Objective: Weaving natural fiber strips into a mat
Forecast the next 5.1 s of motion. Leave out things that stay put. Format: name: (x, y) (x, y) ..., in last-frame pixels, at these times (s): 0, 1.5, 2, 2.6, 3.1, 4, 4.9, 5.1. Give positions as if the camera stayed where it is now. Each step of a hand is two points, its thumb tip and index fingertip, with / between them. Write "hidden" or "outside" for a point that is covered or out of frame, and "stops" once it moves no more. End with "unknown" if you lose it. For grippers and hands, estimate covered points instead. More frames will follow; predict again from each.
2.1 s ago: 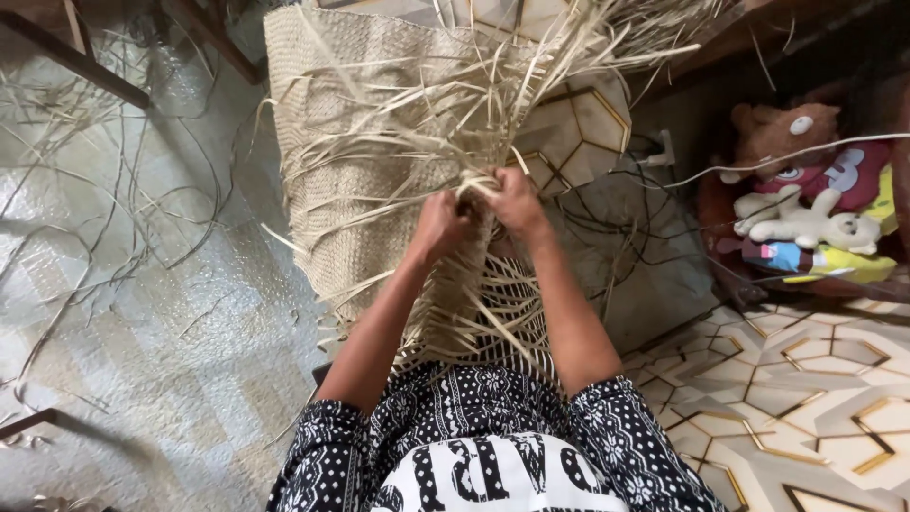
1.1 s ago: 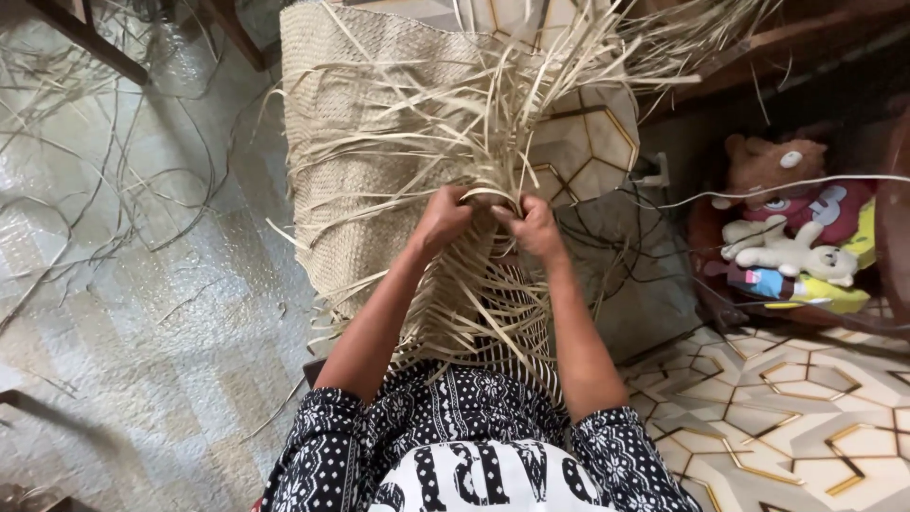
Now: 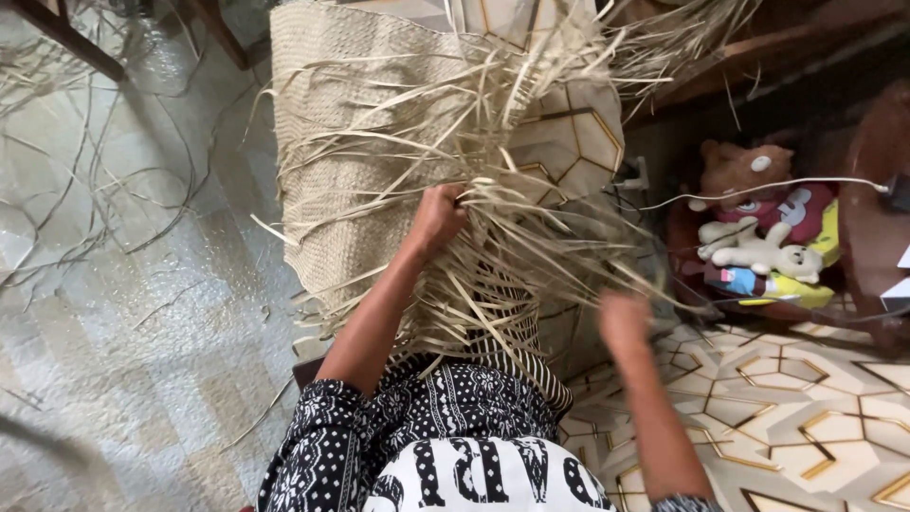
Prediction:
partly woven fiber mat: (405, 188) (434, 196) (413, 194) stops
left hand: (465, 209)/(472, 206) (280, 80)/(271, 92) (496, 203)/(482, 217) (491, 204)/(475, 206) (491, 210)/(473, 213) (433, 181)/(429, 201) (448, 228)/(455, 225) (456, 228)/(457, 226)
right hand: (608, 306)/(609, 310) (495, 259)/(506, 236) (499, 198)/(470, 191) (484, 195)/(486, 190) (461, 235)/(453, 229) (511, 177)/(500, 175) (459, 237)/(461, 233) (473, 228)/(477, 225)

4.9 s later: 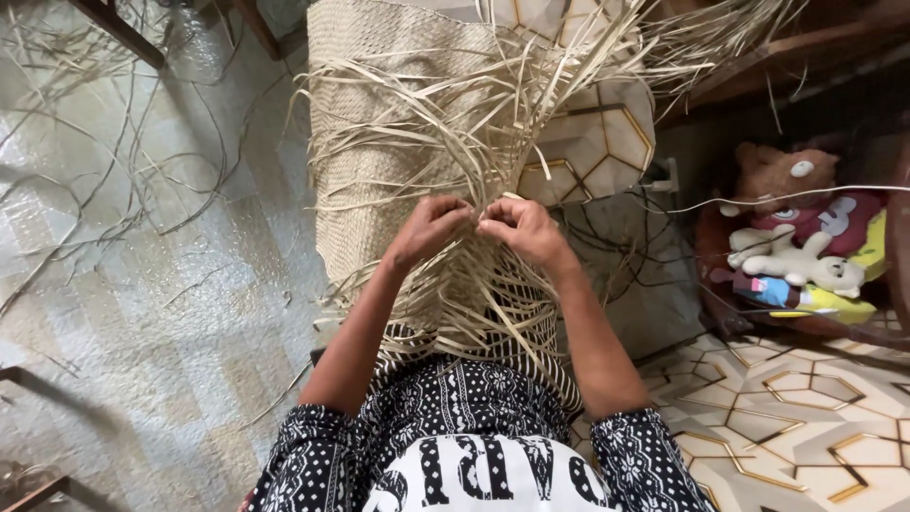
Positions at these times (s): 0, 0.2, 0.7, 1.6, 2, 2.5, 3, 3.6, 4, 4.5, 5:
partly woven fiber mat: (429, 182) (431, 185) (434, 187) (428, 184) (433, 185) (433, 185) (429, 181) (434, 174) (437, 157) stops
left hand: (469, 221)/(476, 218) (477, 221)/(478, 219) (486, 224)/(487, 219) (483, 218)/(484, 218) (487, 216)/(485, 217) (487, 219)/(486, 217) (488, 209)/(485, 204) (495, 208)/(490, 218) (492, 214)/(487, 207) (486, 206)/(487, 208) (487, 202)/(482, 187)
right hand: (479, 230)/(482, 225) (494, 221)/(498, 217) (485, 205)/(484, 205) (486, 237)/(497, 236) (490, 238)/(497, 243) (480, 181)/(486, 184) (489, 217)/(494, 205) (494, 218)/(513, 246) (496, 179)/(500, 188) (477, 192)/(490, 179) (487, 186)/(493, 182)

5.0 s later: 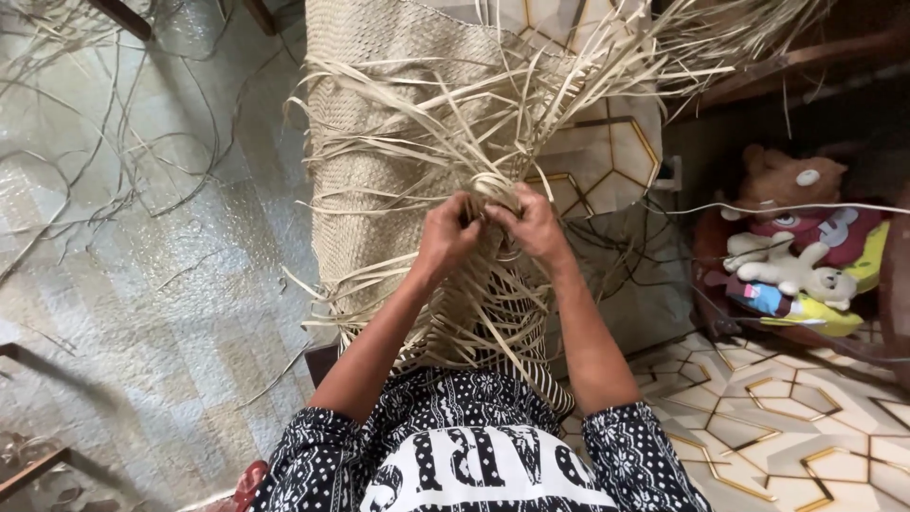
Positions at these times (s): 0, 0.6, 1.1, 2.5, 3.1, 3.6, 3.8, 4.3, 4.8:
left hand: (484, 228)/(480, 211) (494, 222)/(490, 225) (490, 229)/(487, 229) (500, 222)/(498, 219) (497, 214)/(498, 198) (491, 214)/(499, 195) (496, 220)/(504, 197) (481, 220)/(491, 199) (488, 220)/(496, 199)
right hand: (485, 214)/(492, 209) (495, 226)/(511, 237) (490, 192)/(500, 198) (491, 202)/(504, 204) (491, 201)/(501, 195) (499, 233)/(510, 223) (487, 228)/(503, 189) (735, 311)/(745, 311) (486, 280)/(491, 242)

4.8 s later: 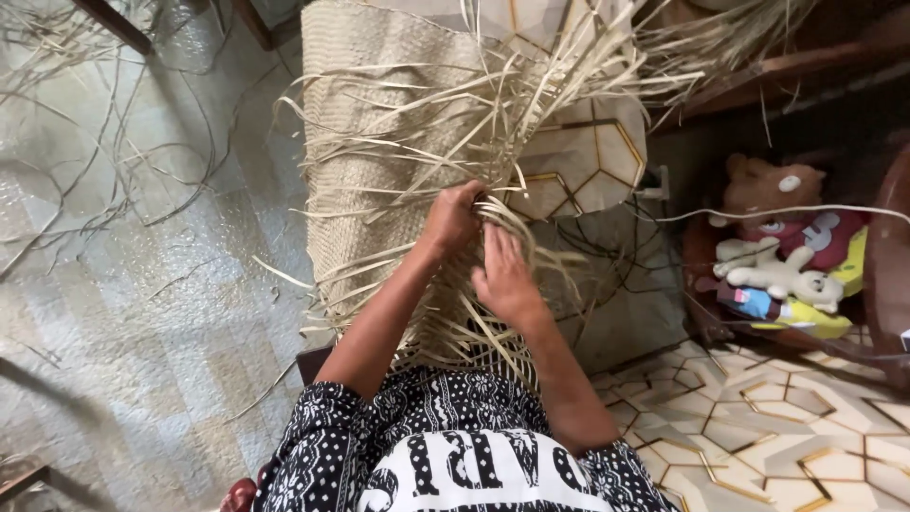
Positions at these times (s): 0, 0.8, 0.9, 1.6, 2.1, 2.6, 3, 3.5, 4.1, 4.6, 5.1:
partly woven fiber mat: (422, 185) (420, 188) (423, 189) (408, 188) (402, 195) (370, 210) (397, 195) (403, 208) (403, 207) (406, 202) (404, 200)
left hand: (479, 216)/(487, 195) (344, 39)/(348, 38) (297, 33)/(306, 48) (490, 267)/(496, 263) (469, 212)/(482, 203) (469, 194)/(475, 218) (479, 217)/(472, 228) (302, 289)/(311, 276) (332, 289)/(318, 247) (446, 229)/(447, 225) (438, 232)/(447, 222)
right hand: (477, 269)/(482, 232) (492, 270)/(498, 243) (492, 272)/(500, 239) (497, 207)/(478, 195) (481, 203)/(483, 201) (707, 272)/(687, 263) (503, 218)/(503, 213) (495, 230)/(494, 236) (489, 239)/(497, 221) (443, 202)/(442, 196) (440, 210)/(441, 212)

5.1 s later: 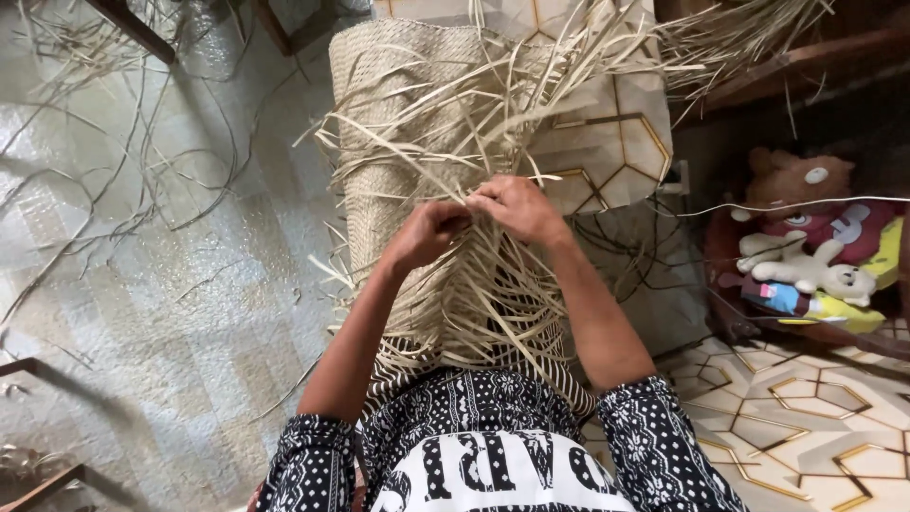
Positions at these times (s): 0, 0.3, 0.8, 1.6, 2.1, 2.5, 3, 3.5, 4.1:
left hand: (470, 228)/(478, 218) (463, 232)/(471, 225) (479, 220)/(481, 218) (478, 217)/(479, 214) (477, 220)/(481, 222) (484, 213)/(484, 217) (492, 219)/(490, 219) (482, 215)/(487, 209) (486, 209)/(486, 210)
right hand: (473, 205)/(474, 208) (473, 201)/(472, 209) (508, 226)/(511, 235) (470, 189)/(470, 184) (487, 239)/(498, 239) (491, 220)/(506, 250) (479, 203)/(488, 208) (484, 211)/(493, 201) (495, 219)/(509, 242)

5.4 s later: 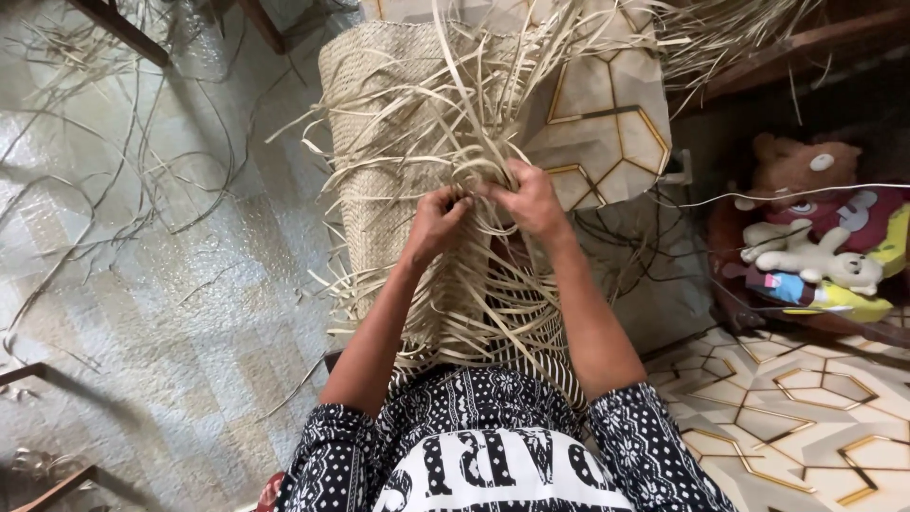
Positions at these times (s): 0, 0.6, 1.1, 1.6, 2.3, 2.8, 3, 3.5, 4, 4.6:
right hand: (465, 193)/(477, 185) (478, 230)/(505, 243) (470, 184)/(474, 191) (480, 224)/(492, 237) (470, 194)/(483, 187) (485, 220)/(505, 229) (479, 196)/(480, 195) (483, 186)/(485, 185) (472, 183)/(477, 178) (471, 183)/(479, 182)

